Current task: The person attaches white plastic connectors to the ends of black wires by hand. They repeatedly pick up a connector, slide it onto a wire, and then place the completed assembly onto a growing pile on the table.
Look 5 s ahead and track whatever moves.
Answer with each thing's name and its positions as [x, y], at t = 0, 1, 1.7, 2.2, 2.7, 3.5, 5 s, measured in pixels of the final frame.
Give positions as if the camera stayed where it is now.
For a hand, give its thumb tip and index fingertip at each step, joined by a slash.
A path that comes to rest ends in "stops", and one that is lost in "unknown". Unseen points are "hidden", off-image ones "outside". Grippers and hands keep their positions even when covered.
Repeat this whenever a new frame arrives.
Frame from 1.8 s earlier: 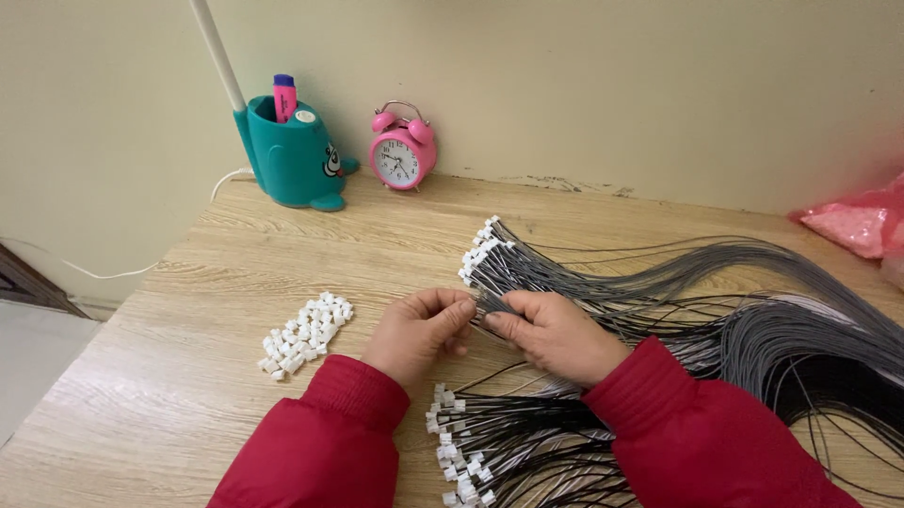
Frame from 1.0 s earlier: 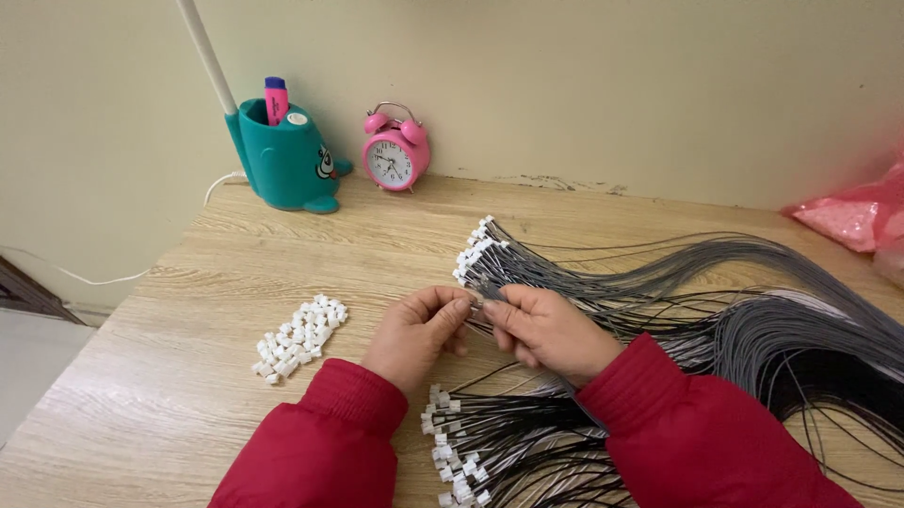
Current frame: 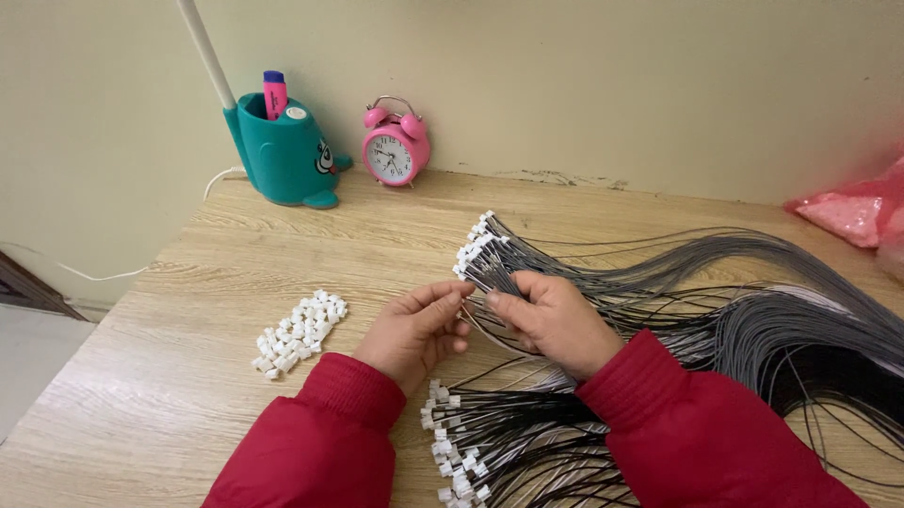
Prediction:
right hand: [484, 303]/[495, 317] [491, 288]/[495, 306] [483, 295]/[492, 315] [489, 299]/[496, 311] [487, 300]/[497, 313] [484, 296]/[497, 308] [488, 294]/[481, 305]

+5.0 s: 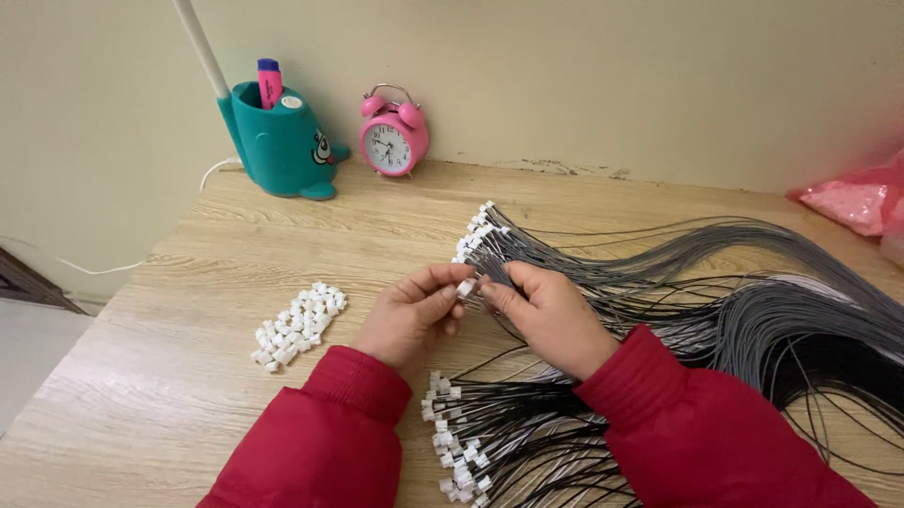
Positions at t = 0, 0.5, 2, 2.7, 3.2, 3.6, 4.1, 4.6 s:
bundle of gray wires with metal tips: [494, 271] [490, 280] [509, 277] [502, 275] [503, 276] [503, 276] [498, 281] [467, 321]
white connector with attached wires: hidden [435, 339] [435, 339] [435, 339] [435, 339] [435, 339] [435, 339] [446, 324]
right hand: [488, 284]/[482, 295] [478, 297]/[482, 320] [483, 294]/[489, 286] [490, 284]/[489, 294] [486, 285]/[494, 303] [489, 291]/[497, 307] [490, 296]/[490, 304] [469, 334]/[474, 343]

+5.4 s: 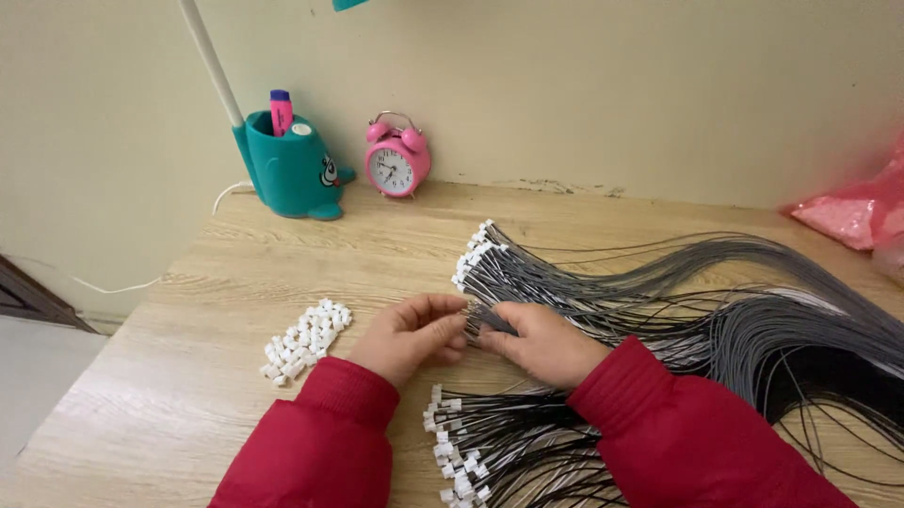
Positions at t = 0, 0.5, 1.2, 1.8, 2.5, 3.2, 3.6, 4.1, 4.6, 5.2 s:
bundle of gray wires with metal tips: [489, 317] [486, 305] [485, 308] [494, 298] [498, 296] [504, 290] [506, 292] [506, 294] [503, 293] [492, 300]
left hand: [464, 322]/[463, 308] [469, 315]/[470, 310] [474, 315]/[472, 313] [467, 312]/[471, 316] [475, 314]/[473, 315] [456, 305]/[459, 305] [452, 304]/[459, 309] [450, 301]/[461, 307] [452, 300]/[462, 304] [461, 301]/[469, 308]
right hand: [479, 337]/[488, 341] [482, 314]/[494, 342] [482, 317]/[492, 345] [484, 310]/[488, 331] [485, 307]/[487, 325] [482, 312]/[493, 324] [480, 310]/[485, 313] [484, 318]/[489, 316] stops

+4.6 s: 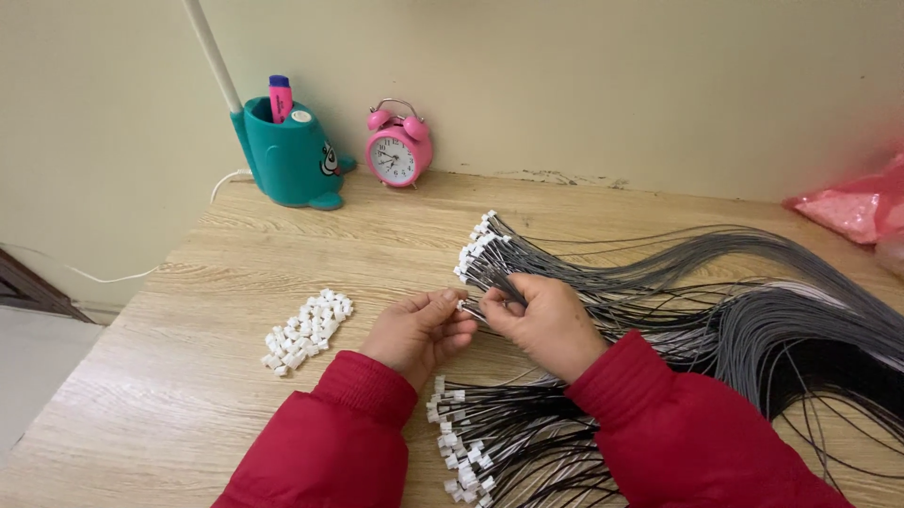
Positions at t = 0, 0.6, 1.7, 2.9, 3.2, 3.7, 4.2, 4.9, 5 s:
bundle of gray wires with metal tips: [504, 285] [494, 292] [483, 355] [497, 304] [493, 313] [506, 313] [505, 315] stops
left hand: [453, 292]/[463, 296] [462, 293]/[470, 300] [456, 297]/[452, 291] [473, 333]/[474, 323] stops
right hand: [484, 310]/[489, 308] [481, 311]/[486, 308] [483, 405]/[492, 390] [490, 315]/[496, 334] [489, 325]/[497, 343] [486, 337]/[487, 326] [496, 334]/[499, 337] [496, 333]/[506, 343] [495, 332]/[508, 342]

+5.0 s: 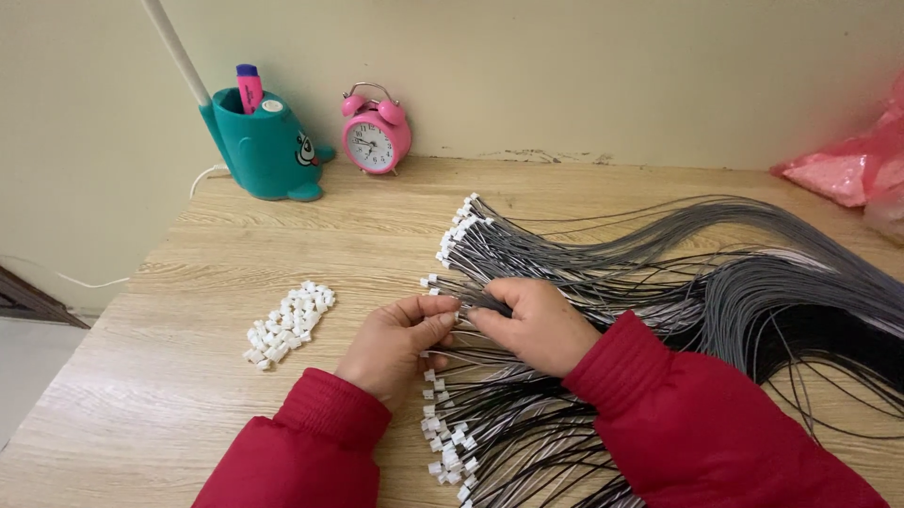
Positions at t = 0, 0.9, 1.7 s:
right hand: [476, 313]/[490, 322] [474, 305]/[472, 322] [468, 316]/[472, 341]

